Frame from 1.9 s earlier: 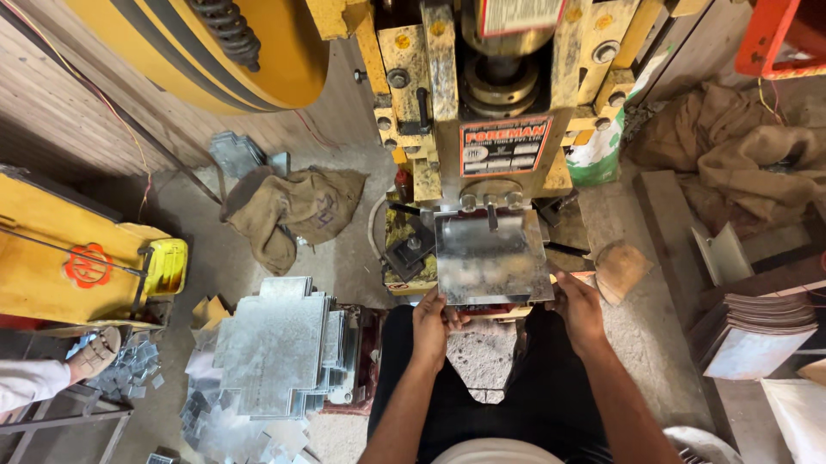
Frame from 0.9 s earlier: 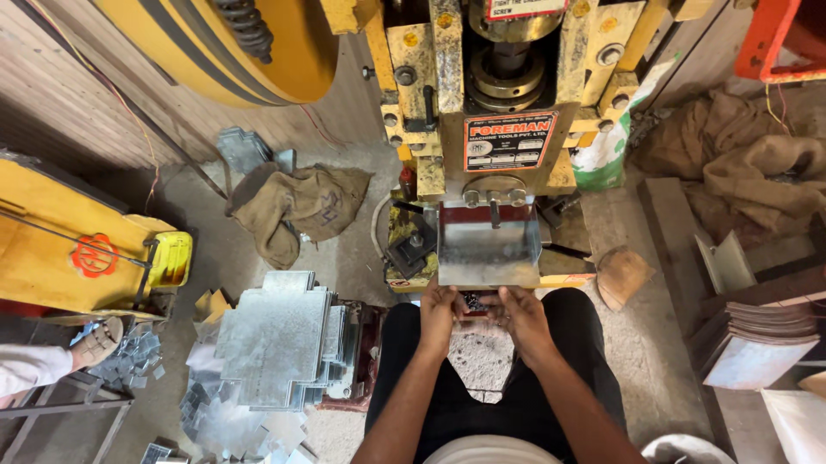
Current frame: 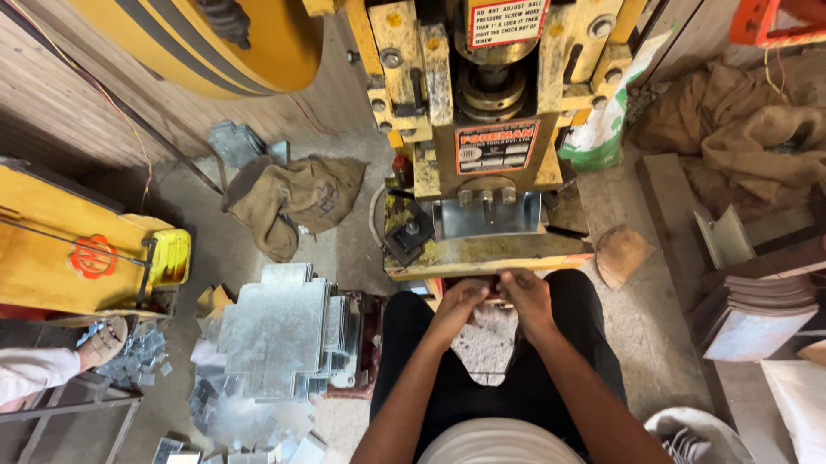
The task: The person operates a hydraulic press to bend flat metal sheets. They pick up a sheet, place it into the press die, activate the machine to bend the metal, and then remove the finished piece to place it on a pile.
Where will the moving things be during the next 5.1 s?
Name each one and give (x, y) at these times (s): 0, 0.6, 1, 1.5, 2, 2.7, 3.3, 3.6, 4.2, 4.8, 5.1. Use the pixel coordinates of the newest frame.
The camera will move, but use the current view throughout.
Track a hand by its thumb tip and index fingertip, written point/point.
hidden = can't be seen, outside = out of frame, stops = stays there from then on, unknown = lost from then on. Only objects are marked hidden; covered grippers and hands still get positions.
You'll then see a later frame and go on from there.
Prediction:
galvanized metal sheet: (487, 217) (523, 278) (486, 231) (492, 223) (491, 221) (494, 263) (449, 282) outside hidden hidden hidden
galvanized metal sheet: (275, 333) (275, 333) (275, 333) (275, 333) (275, 333) (275, 333) (275, 333) (275, 333) (283, 334) (318, 296) (491, 341)
left hand: (486, 287)/(489, 284) (494, 296)/(499, 307) (438, 273)/(444, 263) (454, 253)/(452, 242) (452, 251)/(432, 252) (475, 319)/(477, 296) (477, 339)/(480, 331) (472, 332)/(477, 319) (245, 333)/(215, 337) (298, 314)/(289, 320) (450, 358)/(443, 362)
right hand: (506, 276)/(501, 280) (583, 265)/(543, 262) (517, 261)/(546, 233) (521, 251)/(543, 219) (522, 248)/(550, 224) (547, 260)/(541, 253) (486, 309)/(505, 283) (384, 425)/(367, 426) (461, 330)/(444, 327) (521, 319)/(508, 324) (558, 311)/(525, 327)

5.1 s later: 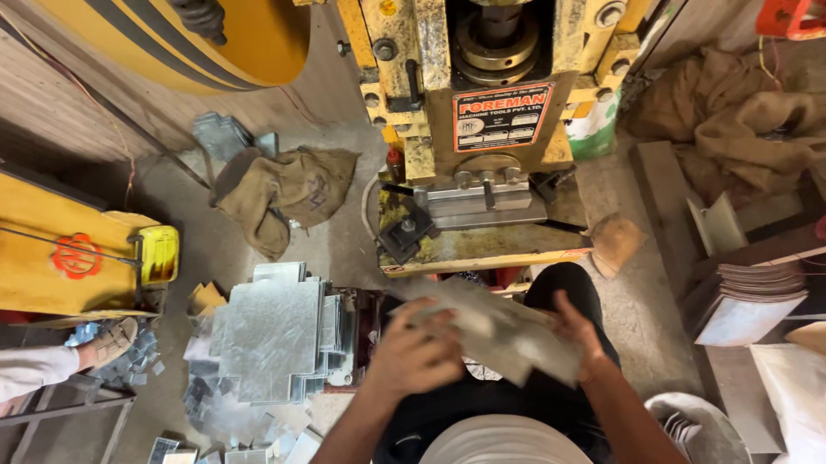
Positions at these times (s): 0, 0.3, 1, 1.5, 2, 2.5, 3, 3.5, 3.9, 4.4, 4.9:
galvanized metal sheet: (497, 330) (520, 276) (497, 242) (504, 224) (524, 232) (518, 246) (496, 235) (498, 232) (497, 224) (495, 235) (492, 227)
left hand: (455, 347)/(449, 351) (455, 289)/(451, 281) (443, 271)/(452, 268) (425, 264)/(456, 265) (467, 277)/(483, 258) (474, 279)/(474, 272) (446, 266)/(450, 257) (423, 259)/(454, 261) (438, 255)/(474, 266) (458, 265)/(457, 256) (457, 263)/(460, 259)
right hand: (561, 300)/(527, 316) (576, 303)/(560, 283) (553, 264)/(553, 243) (583, 237)/(561, 231) (541, 319)/(520, 309) (580, 278)/(581, 256) (551, 258)/(548, 237) (576, 243)/(551, 249) (560, 226)/(549, 224) (508, 277)/(497, 276) (502, 265)/(495, 271)

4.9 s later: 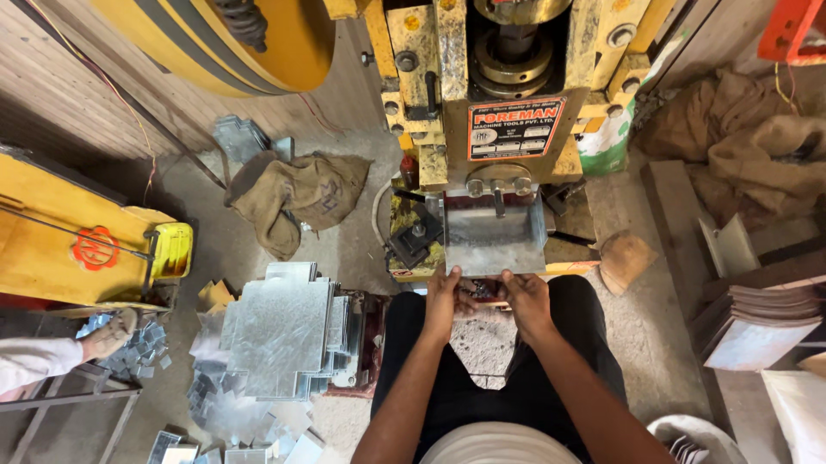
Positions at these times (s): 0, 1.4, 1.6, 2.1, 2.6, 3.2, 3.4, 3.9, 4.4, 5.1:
galvanized metal sheet: (493, 236) (517, 282) (498, 226) (498, 221) (494, 220) (506, 227) (493, 250) (364, 352) hidden hidden
galvanized metal sheet: (275, 331) (275, 331) (275, 331) (275, 331) (275, 331) (275, 331) (275, 331) (275, 331) (278, 326) (351, 289)
left hand: (458, 271)/(461, 266) (460, 258)/(479, 263) (440, 254)/(455, 244) (460, 253)/(450, 234) (458, 251)/(437, 235) (464, 264)/(443, 221) (453, 295)/(433, 260) (454, 323)/(456, 313) (259, 314)/(224, 312) (359, 336)/(354, 350)
right hand: (503, 274)/(495, 279) (572, 250)/(566, 240) (534, 245)/(558, 230) (523, 252)/(546, 219) (522, 249)/(548, 223) (530, 245)/(551, 215) (539, 256)/(545, 242) (438, 335)/(430, 353) (447, 335)/(431, 336) (528, 315)/(511, 318)

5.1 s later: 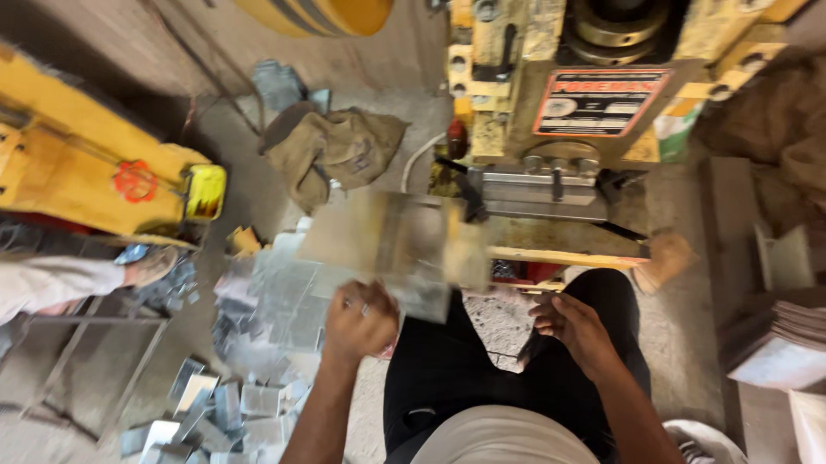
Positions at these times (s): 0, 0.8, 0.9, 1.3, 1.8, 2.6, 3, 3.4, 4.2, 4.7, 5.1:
galvanized metal sheet: (394, 247) (548, 247) (547, 247) (548, 235) (554, 232) (541, 224) (545, 225) (543, 226) (546, 217) (549, 219) (542, 217)
left hand: (391, 296)/(385, 309) (482, 268)/(488, 263) (483, 266)/(489, 261) (482, 258)/(490, 249) (469, 245)/(492, 252) (510, 264)/(510, 242) (481, 248)/(486, 243) (483, 259)/(482, 240) (467, 236)/(496, 244) (502, 244)/(499, 232) (487, 245)/(487, 232)
right hand: (561, 299)/(541, 300) (588, 273)/(587, 250) (590, 274)/(595, 249) (601, 260)/(601, 239) (640, 248)/(610, 232) (604, 289)/(594, 276) (595, 270)/(598, 250) (596, 273)/(597, 248) (613, 221)/(598, 217) (558, 261)/(556, 251) (545, 259)/(533, 261)

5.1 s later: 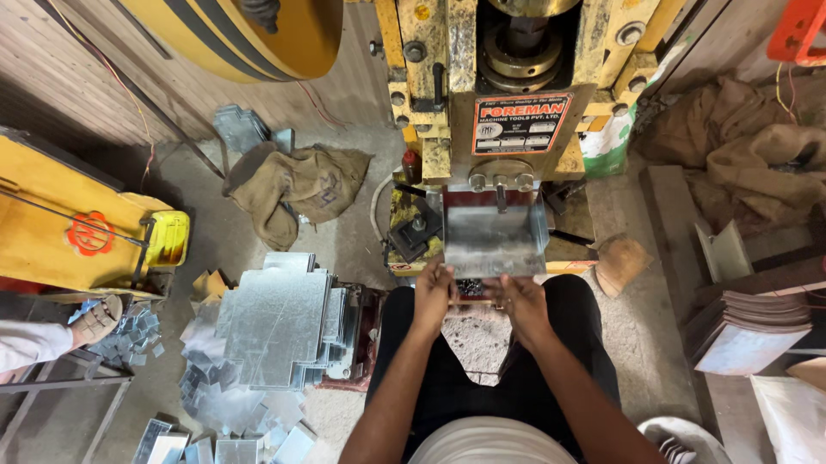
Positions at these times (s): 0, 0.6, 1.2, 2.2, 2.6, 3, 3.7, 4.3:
galvanized metal sheet: (493, 235) (491, 242) (500, 219) (490, 217) (493, 213) (495, 209) (499, 263) (293, 392)
left hand: (450, 266)/(449, 254) (455, 312)/(472, 312) (505, 241)/(503, 260) (459, 250)/(451, 235) (458, 244)/(442, 223) (458, 237)/(429, 238) (458, 308)/(444, 271) (461, 332)/(462, 317)
right hand: (505, 274)/(495, 277) (498, 276)/(494, 276) (554, 281)/(523, 288) (521, 248)/(539, 223) (527, 245)/(548, 220) (525, 240)/(554, 216) (543, 271)/(550, 266) (389, 363)/(363, 353)

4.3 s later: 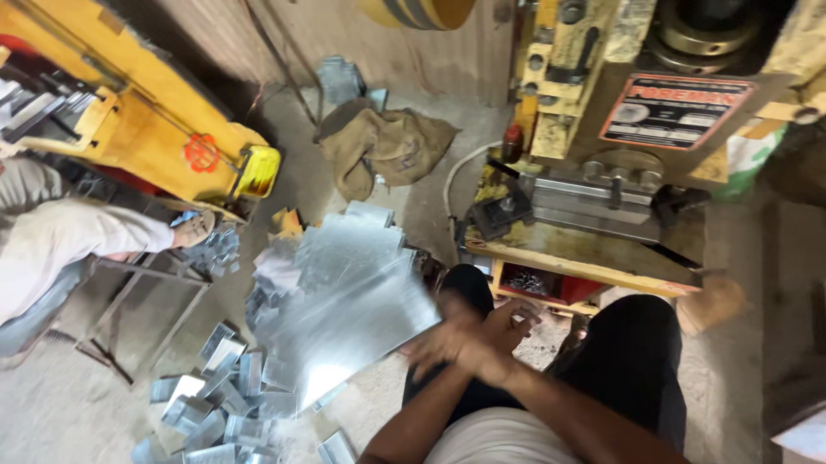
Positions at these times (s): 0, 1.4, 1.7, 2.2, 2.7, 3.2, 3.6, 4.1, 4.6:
galvanized metal sheet: (346, 247) (387, 285) (382, 296) (438, 313) (604, 375) (620, 257) (602, 247) stops
left hand: (523, 322)/(529, 307) (361, 267)/(341, 267) (339, 289)/(323, 297) (385, 321)/(372, 327) (577, 392)/(572, 400) (544, 258)/(546, 237) (539, 266)/(534, 257) (540, 263)/(540, 253) (539, 257)/(542, 245)
right hand: (458, 328)/(433, 313) (602, 332)/(587, 325) (615, 333)/(598, 326) (626, 335)/(607, 327) (661, 344)/(620, 333) (670, 302)/(672, 273) (660, 295)/(667, 273) (663, 276)/(663, 258) (666, 275)/(666, 253)

